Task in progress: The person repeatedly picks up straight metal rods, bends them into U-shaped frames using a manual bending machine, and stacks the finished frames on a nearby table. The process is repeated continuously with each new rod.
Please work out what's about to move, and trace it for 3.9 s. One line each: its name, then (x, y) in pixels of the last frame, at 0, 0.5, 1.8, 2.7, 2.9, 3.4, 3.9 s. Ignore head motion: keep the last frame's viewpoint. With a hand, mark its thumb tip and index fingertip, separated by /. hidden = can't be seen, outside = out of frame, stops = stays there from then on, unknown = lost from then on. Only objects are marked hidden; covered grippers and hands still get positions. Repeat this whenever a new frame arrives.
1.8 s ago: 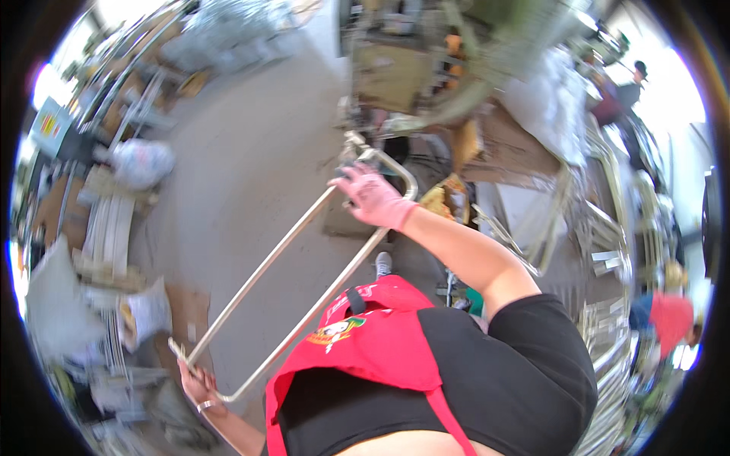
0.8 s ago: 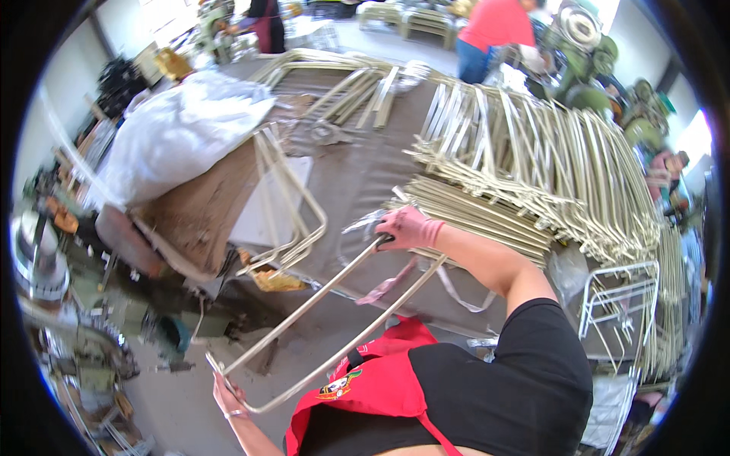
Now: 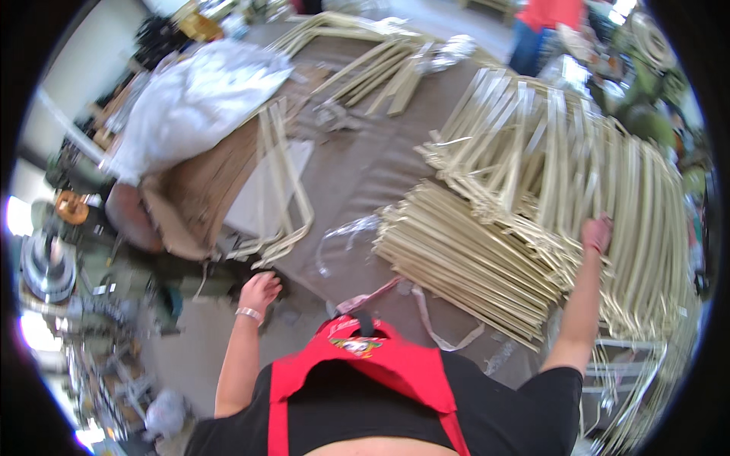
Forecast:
cream U-shaped bent tube: hidden (266, 185) (220, 169) (232, 377) (216, 398) (207, 360) (206, 327)
cream straight metal rod: hidden hidden (458, 233) (261, 251) (230, 282) (235, 252) (279, 212)
left hand: (264, 281)/(269, 282) (284, 229)/(280, 229) (213, 203)/(212, 208) (219, 409)/(209, 405) (187, 425)/(189, 425) (174, 387)/(178, 390) (148, 345)/(152, 344)
right hand: (586, 213)/(588, 211) (437, 323)/(450, 312) (476, 253)/(481, 248) (262, 261)/(262, 252) (228, 291)/(231, 285) (215, 245)/(216, 237) (266, 214)/(267, 201)

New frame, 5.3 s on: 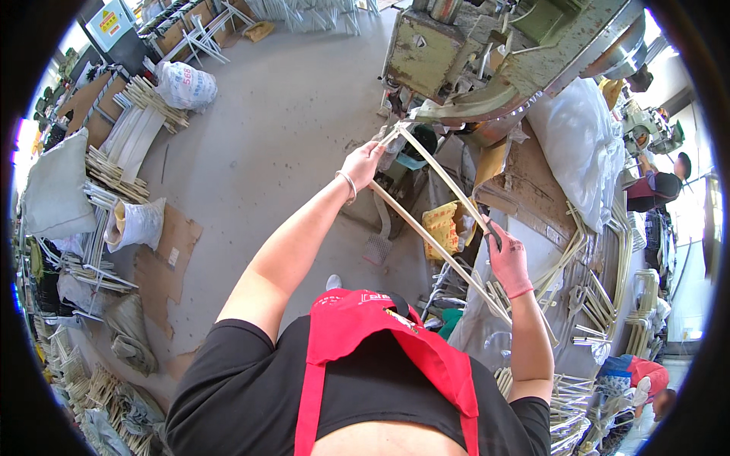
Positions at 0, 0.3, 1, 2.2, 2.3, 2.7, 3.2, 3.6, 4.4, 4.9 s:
cream U-shaped bent tube: (443, 253) (438, 256) (450, 271) (456, 273) (455, 274) (445, 268) (355, 290) (326, 265) (314, 259) (316, 256)
cream straight metal rod: (479, 219) (484, 233) (486, 230) (488, 228) (489, 228) (489, 225) (366, 232) (281, 217) (280, 201) (278, 203)
left hand: (384, 147)/(384, 149) (379, 145)/(382, 144) (370, 141)/(372, 146) (398, 219)/(430, 168) (397, 218)/(429, 168) (393, 139)/(388, 138) (234, 210)/(241, 221) (176, 326)/(188, 326) (163, 289)/(176, 291) (164, 284)/(176, 286)
right hand: (491, 237)/(491, 225) (486, 233)/(483, 222) (542, 314)/(537, 311) (561, 323)/(551, 323) (560, 324)/(550, 323) (557, 334)/(547, 332) (506, 262)/(498, 257) (397, 145)/(394, 140) (415, 136)/(413, 132) (412, 151)/(414, 141)

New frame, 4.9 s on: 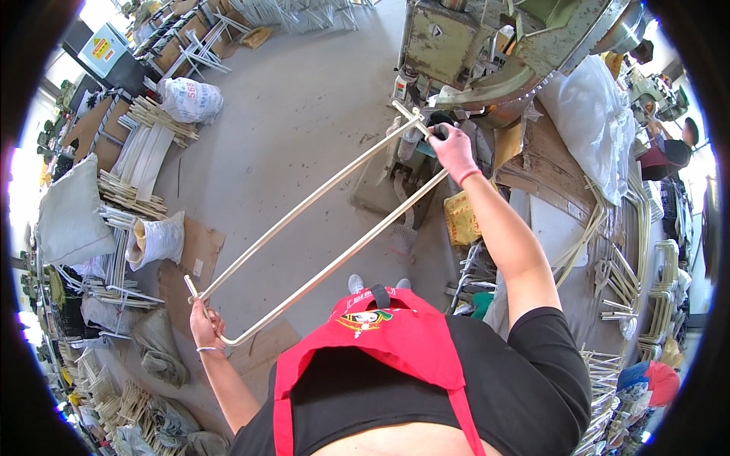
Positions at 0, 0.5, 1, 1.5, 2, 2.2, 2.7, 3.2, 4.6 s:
cream U-shaped bent tube: (348, 253) (338, 262) (326, 264) (333, 253) (374, 269) (433, 290) (586, 403) outside hidden
cream straight metal rod: (303, 204) (302, 208) (293, 203) (294, 197) (331, 222) (406, 235) (606, 410) outside hidden
left hand: (195, 299)/(207, 299) (194, 293)/(207, 297) (175, 284)/(188, 287) (176, 279)/(186, 281) (217, 261)/(227, 263) (264, 241)/(271, 244) (485, 231)/(477, 233) (527, 272)/(520, 275) (547, 263)/(540, 258)
right hand: (430, 139)/(431, 129) (371, 164)/(372, 146) (370, 172)/(374, 144) (368, 170)/(372, 141) (391, 208)/(400, 197) (465, 245)/(474, 236) (570, 438)/(577, 436) outside (494, 416)/(502, 415)

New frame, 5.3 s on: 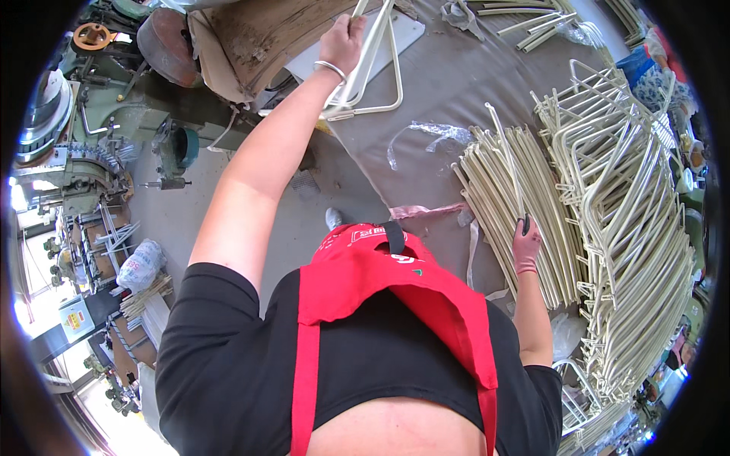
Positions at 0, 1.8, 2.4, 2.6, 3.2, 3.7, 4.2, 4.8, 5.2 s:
cream U-shaped bent tube: (354, 23) (238, 227) (214, 158) (226, 156) (240, 175) (273, 204) (270, 176) (231, 177) (218, 185)
cream straight metal rod: (520, 205) (268, 111) (369, 45) (385, 46) (394, 93) (386, 89) (424, 71) (232, 122) (209, 143)
left hand: (365, 17)/(352, 30) (200, 294)/(205, 292) (141, 195)/(148, 192) (144, 188)/(151, 181) (151, 199)/(159, 195) (147, 202)/(155, 198) (147, 202)/(155, 198) (151, 192)/(160, 187) (150, 191)/(159, 185)
right hand: (520, 221)/(527, 215) (254, 109)/(256, 106) (343, 31)/(344, 22) (368, 40)/(369, 29) (377, 81)/(384, 84) (360, 82)/(385, 78) (407, 53)/(424, 54) (241, 117)/(232, 114) (214, 143)/(211, 135)

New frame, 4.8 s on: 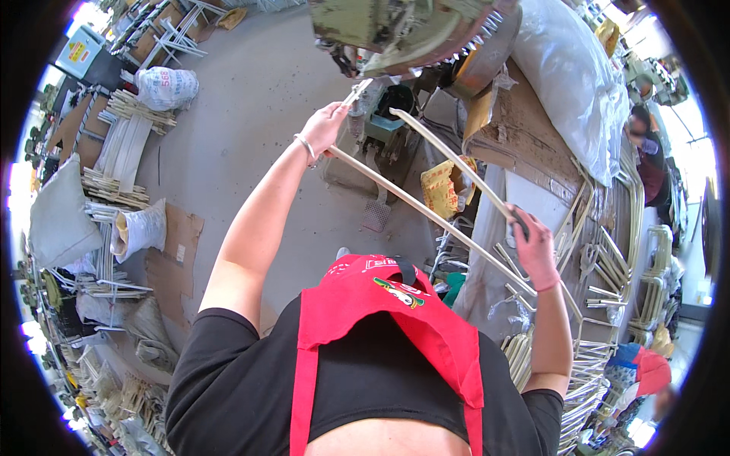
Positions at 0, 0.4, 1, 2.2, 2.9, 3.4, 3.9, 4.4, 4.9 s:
cream U-shaped bent tube: (439, 220) (428, 214) (426, 217) (442, 230) (440, 235) (431, 230) (365, 263) (314, 240) (302, 248)
cream straight metal rod: (505, 212) (470, 186) (464, 184) (477, 181) (475, 182) (472, 182) (390, 202) (254, 200) (248, 199)
left hand: (347, 106)/(352, 111) (351, 105)/(354, 108) (348, 106)/(353, 108) (379, 189)/(395, 128) (371, 191)/(395, 134) (358, 119)/(354, 100) (243, 175)/(253, 176) (184, 336)/(194, 338) (173, 324)/(180, 325)
right hand: (518, 225)/(513, 209) (479, 200)/(479, 185) (468, 195)/(464, 179) (570, 274)/(555, 278) (569, 285)/(556, 290) (567, 291)/(552, 295) (542, 246)/(527, 245) (359, 99)/(355, 98) (373, 98)/(367, 97)

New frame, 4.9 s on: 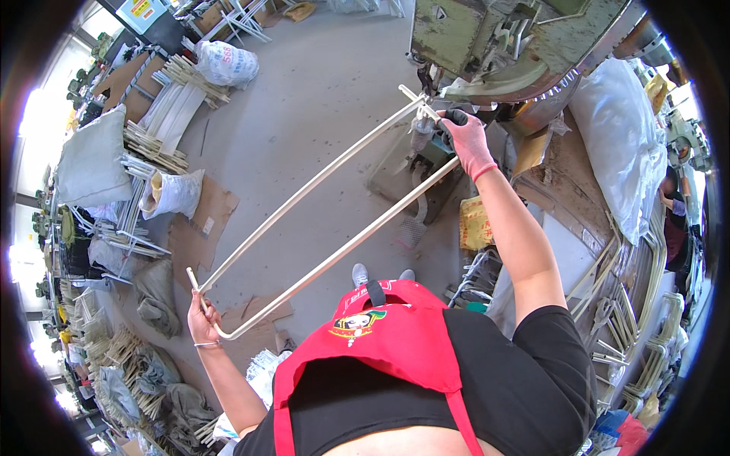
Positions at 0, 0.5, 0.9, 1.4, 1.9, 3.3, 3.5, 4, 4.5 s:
cream U-shaped bent tube: (348, 246) (339, 239) (335, 236) (329, 233) (325, 240) stops
cream straight metal rod: (306, 188) (302, 182) (298, 180) (297, 175) (292, 182) (295, 179) (306, 180) (297, 187) (295, 185)
left hand: (193, 291)/(200, 294) (194, 275)/(199, 277) (190, 267)/(196, 271) (190, 257)/(194, 260) (182, 262)/(186, 263) (178, 258)/(185, 263) (182, 264)/(189, 265) (181, 259)/(187, 262) (177, 251)/(188, 245)
right hand: (442, 120)/(437, 117) (446, 114)/(443, 111) (443, 111)/(445, 107) (449, 112)/(448, 108) (446, 122)/(444, 118) (448, 128)/(447, 122) (419, 142)/(416, 120) (375, 150)/(382, 133) (372, 149)/(380, 131)

